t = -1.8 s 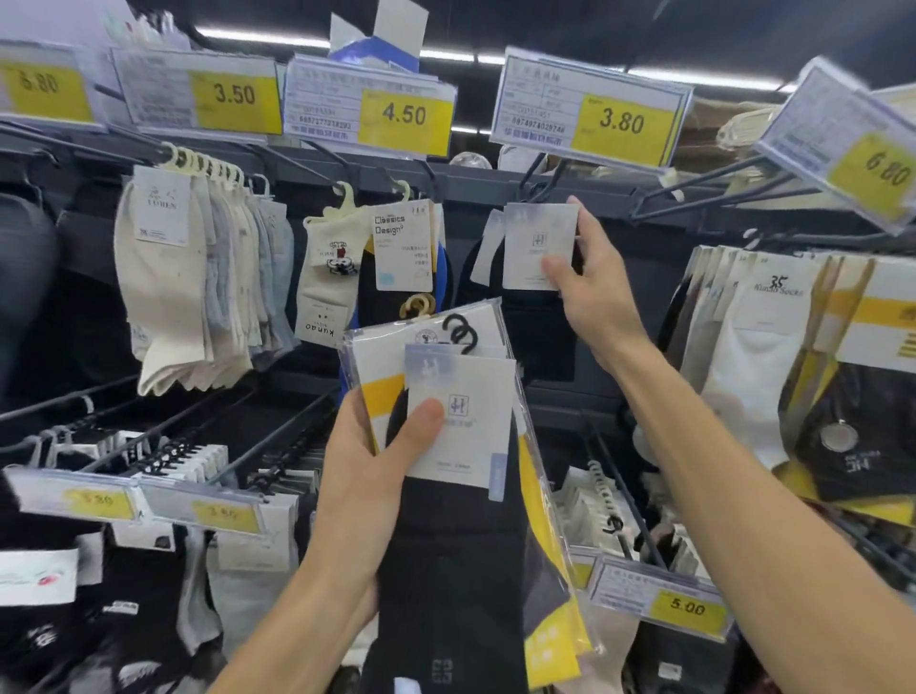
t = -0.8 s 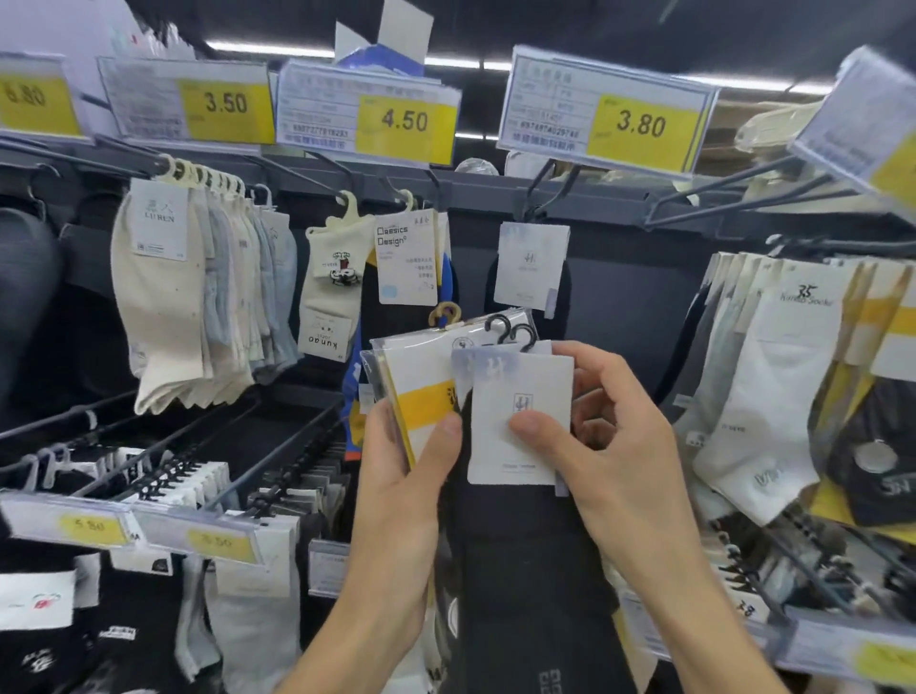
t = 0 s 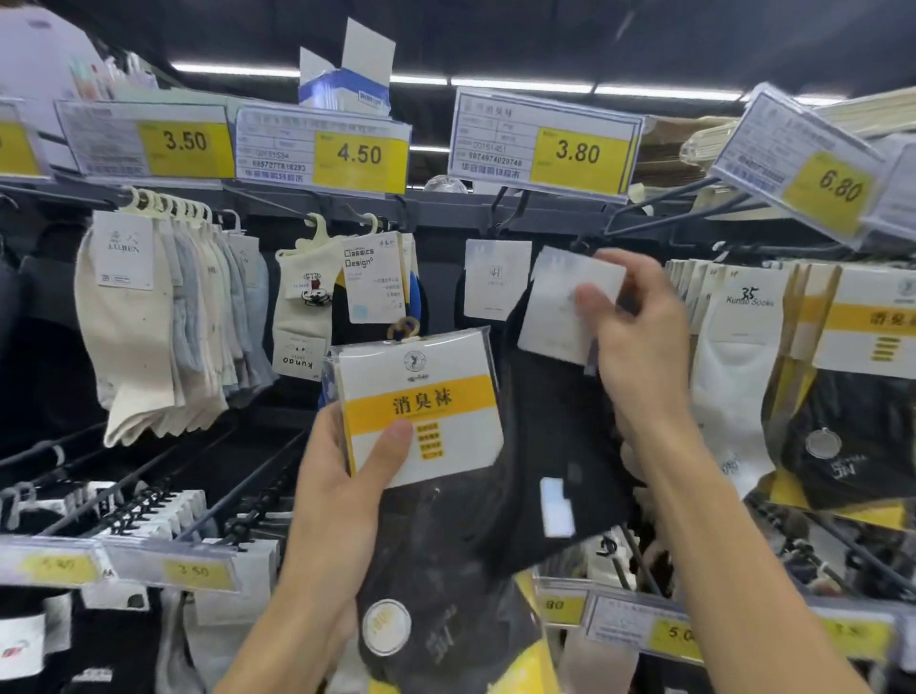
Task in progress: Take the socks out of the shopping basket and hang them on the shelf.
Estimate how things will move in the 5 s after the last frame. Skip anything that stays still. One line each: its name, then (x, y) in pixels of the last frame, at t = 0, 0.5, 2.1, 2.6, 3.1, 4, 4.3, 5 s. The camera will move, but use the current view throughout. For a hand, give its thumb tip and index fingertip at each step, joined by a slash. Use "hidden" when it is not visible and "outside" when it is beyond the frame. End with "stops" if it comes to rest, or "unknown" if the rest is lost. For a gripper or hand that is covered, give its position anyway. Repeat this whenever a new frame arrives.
black socks with white label: (564, 408) (496, 338) (497, 345) (497, 345) (497, 345) (497, 345) (497, 345) hidden
dark socks in yellow and white packet: (441, 522) (411, 605) hidden outside (915, 384) outside hidden hidden
dark socks in yellow and white packet: hidden hidden hidden (848, 603) outside outside (910, 393) hidden
left hand: (405, 433)/(390, 402) (392, 551)/(377, 487) unknown
right hand: (578, 285)/(592, 254) (515, 251)/(524, 217) unknown

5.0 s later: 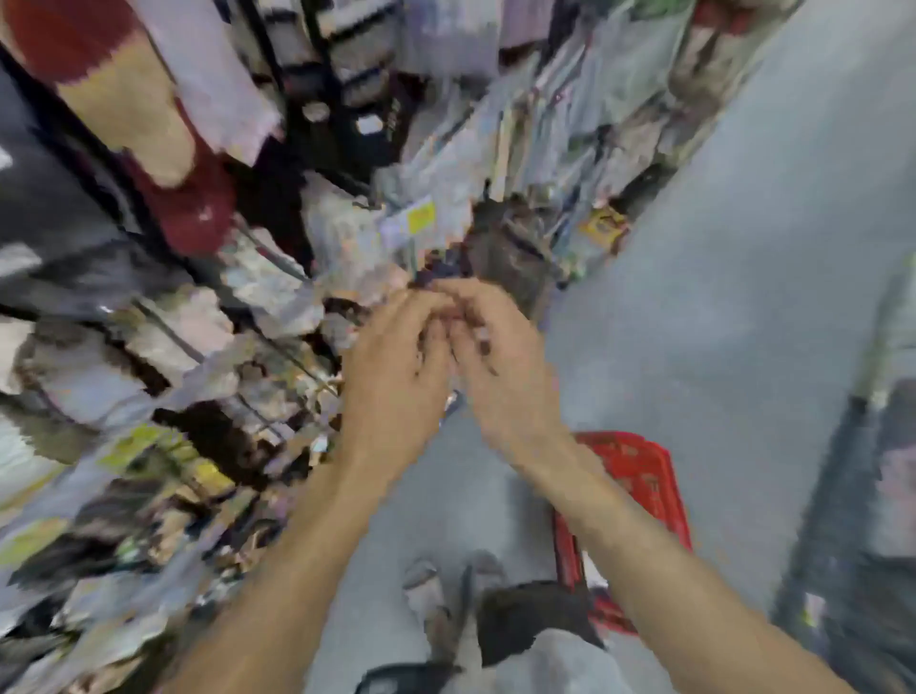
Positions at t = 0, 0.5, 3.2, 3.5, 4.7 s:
light blue socks: hidden hidden (667, 473) (729, 408) outside
white ankle socks with pink sticker: hidden hidden (649, 496) (724, 478) outside
left hand: (436, 323)/(458, 314) (569, 639)/(573, 644) (675, 499)/(656, 482) (731, 447)/(712, 412) outside/(422, 678)
right hand: (456, 325)/(438, 288) (589, 662)/(573, 634) (675, 493)/(663, 480) (745, 439)/(738, 423) outside

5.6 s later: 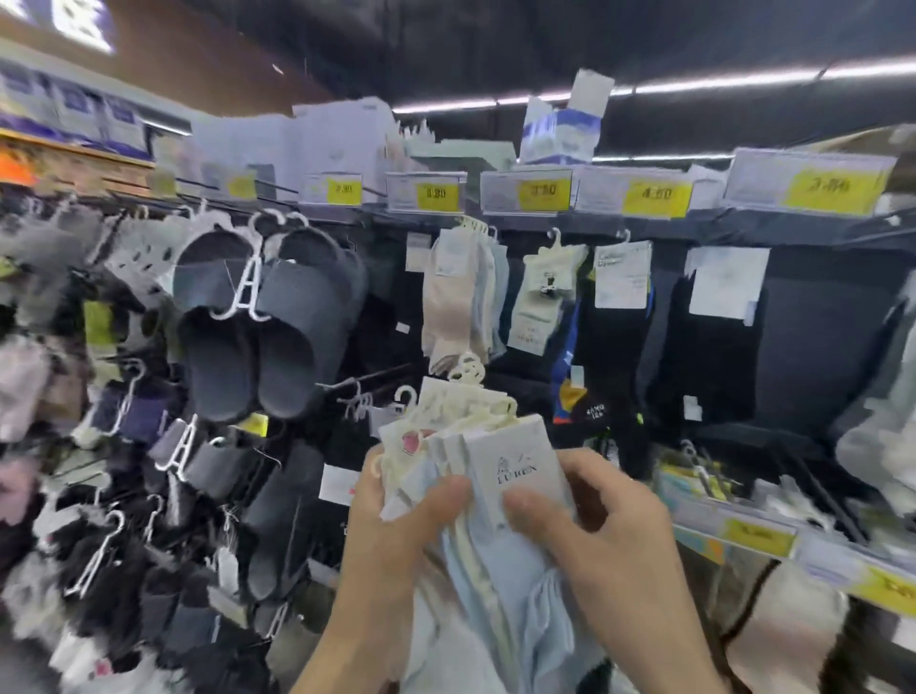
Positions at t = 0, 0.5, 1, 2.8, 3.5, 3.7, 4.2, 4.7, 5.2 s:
light blue socks: (522, 558) (466, 424) (588, 565) outside outside outside outside hidden hidden
light blue socks: (461, 565) (414, 428) (533, 537) outside outside outside outside outside outside
white ankle socks with pink sticker: (437, 622) (398, 452) (496, 574) outside outside outside outside outside outside
left hand: (472, 495)/(444, 438) (428, 373)/(419, 351) (552, 491)/(552, 443) outside outside outside outside outside outside
right hand: (499, 499)/(515, 470) (446, 392)/(455, 378) (593, 498)/(605, 483) outside outside outside outside outside outside

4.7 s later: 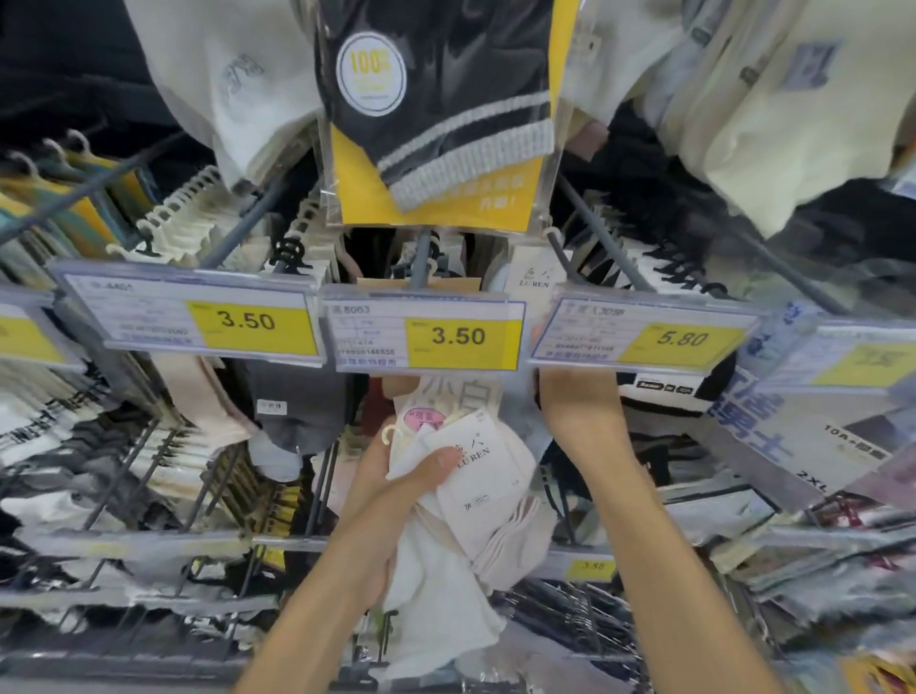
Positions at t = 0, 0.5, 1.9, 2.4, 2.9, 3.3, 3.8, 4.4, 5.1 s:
pale pink socks: (490, 501) (563, 493) hidden hidden hidden hidden hidden hidden hidden
beige socks: hidden (480, 487) (519, 380) (512, 402) (491, 477) hidden hidden hidden hidden
white ankle socks with pink sticker: (437, 572) (463, 575) (437, 546) (319, 575) hidden hidden hidden outside hidden
left hand: (451, 471)/(434, 419) (468, 507)/(461, 434) (416, 486)/(425, 458) unknown
right hand: (570, 357)/(547, 373) (549, 464)/(572, 438) (522, 363)/(532, 380) unknown

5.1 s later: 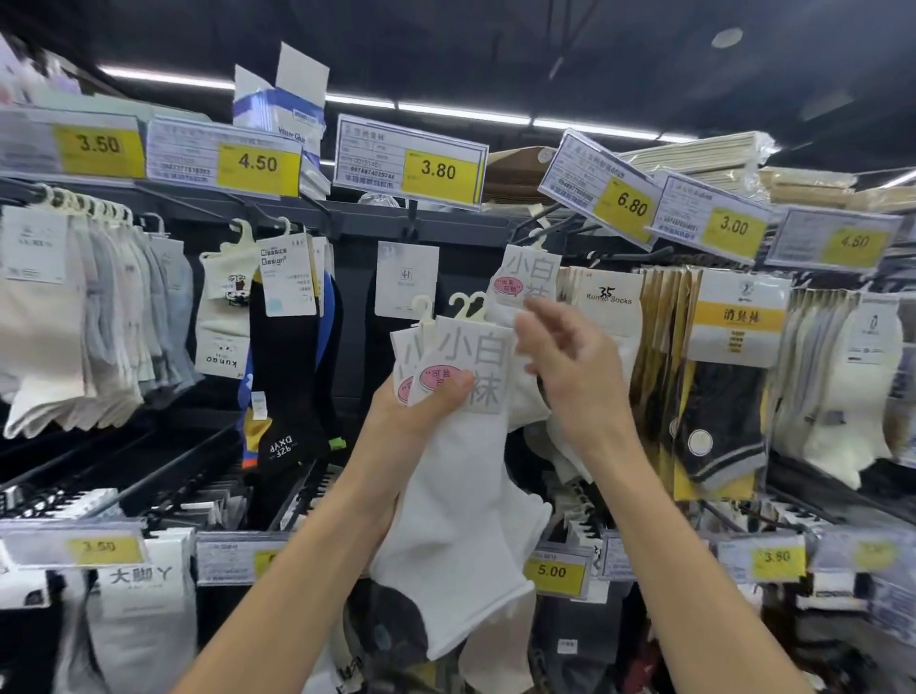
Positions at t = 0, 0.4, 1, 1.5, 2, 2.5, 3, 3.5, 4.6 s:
white ankle socks with pink sticker: (458, 486) (501, 487) (535, 340) (512, 343) (512, 343) hidden hidden hidden hidden
white ankle socks with pink sticker: (406, 379) (435, 453) (448, 487) (461, 482) (550, 356) (518, 358) stops
left hand: (472, 374)/(469, 352) (457, 351)/(476, 339) (457, 368)/(469, 361) (458, 342)/(484, 339) (501, 492)/(483, 496) (580, 490)/(573, 506) outside unknown
right hand: (518, 315)/(520, 297) (508, 358)/(503, 341) (560, 252)/(569, 233) (526, 315)/(542, 274) (587, 278)/(600, 251) (612, 344)/(621, 304) unknown

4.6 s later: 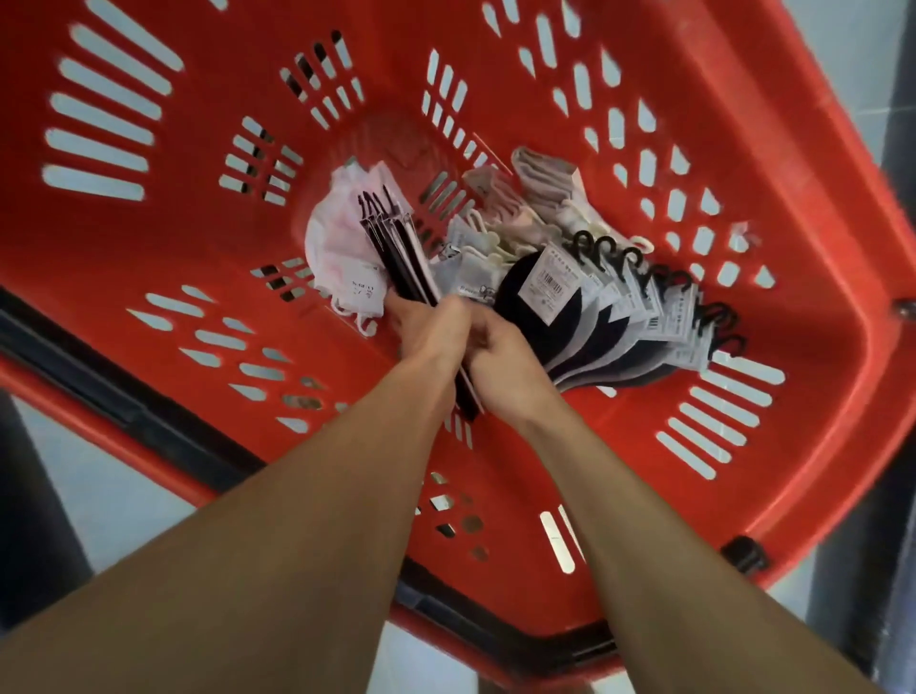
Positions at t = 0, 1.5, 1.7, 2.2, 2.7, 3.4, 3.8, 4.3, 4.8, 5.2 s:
dark grey no-show socks: (658, 365) (882, 388) hidden hidden hidden hidden hidden hidden hidden hidden
bunch of black and grey no-show socks: (580, 322) (795, 358) hidden hidden hidden hidden hidden hidden hidden hidden
small bunch of black and white socks: (418, 293) (499, 240) hidden hidden hidden hidden hidden hidden hidden hidden
left hand: (463, 323)/(409, 296) (508, 352)/(489, 213) unknown
right hand: (467, 359)/(440, 310) (693, 374)/(785, 320) unknown

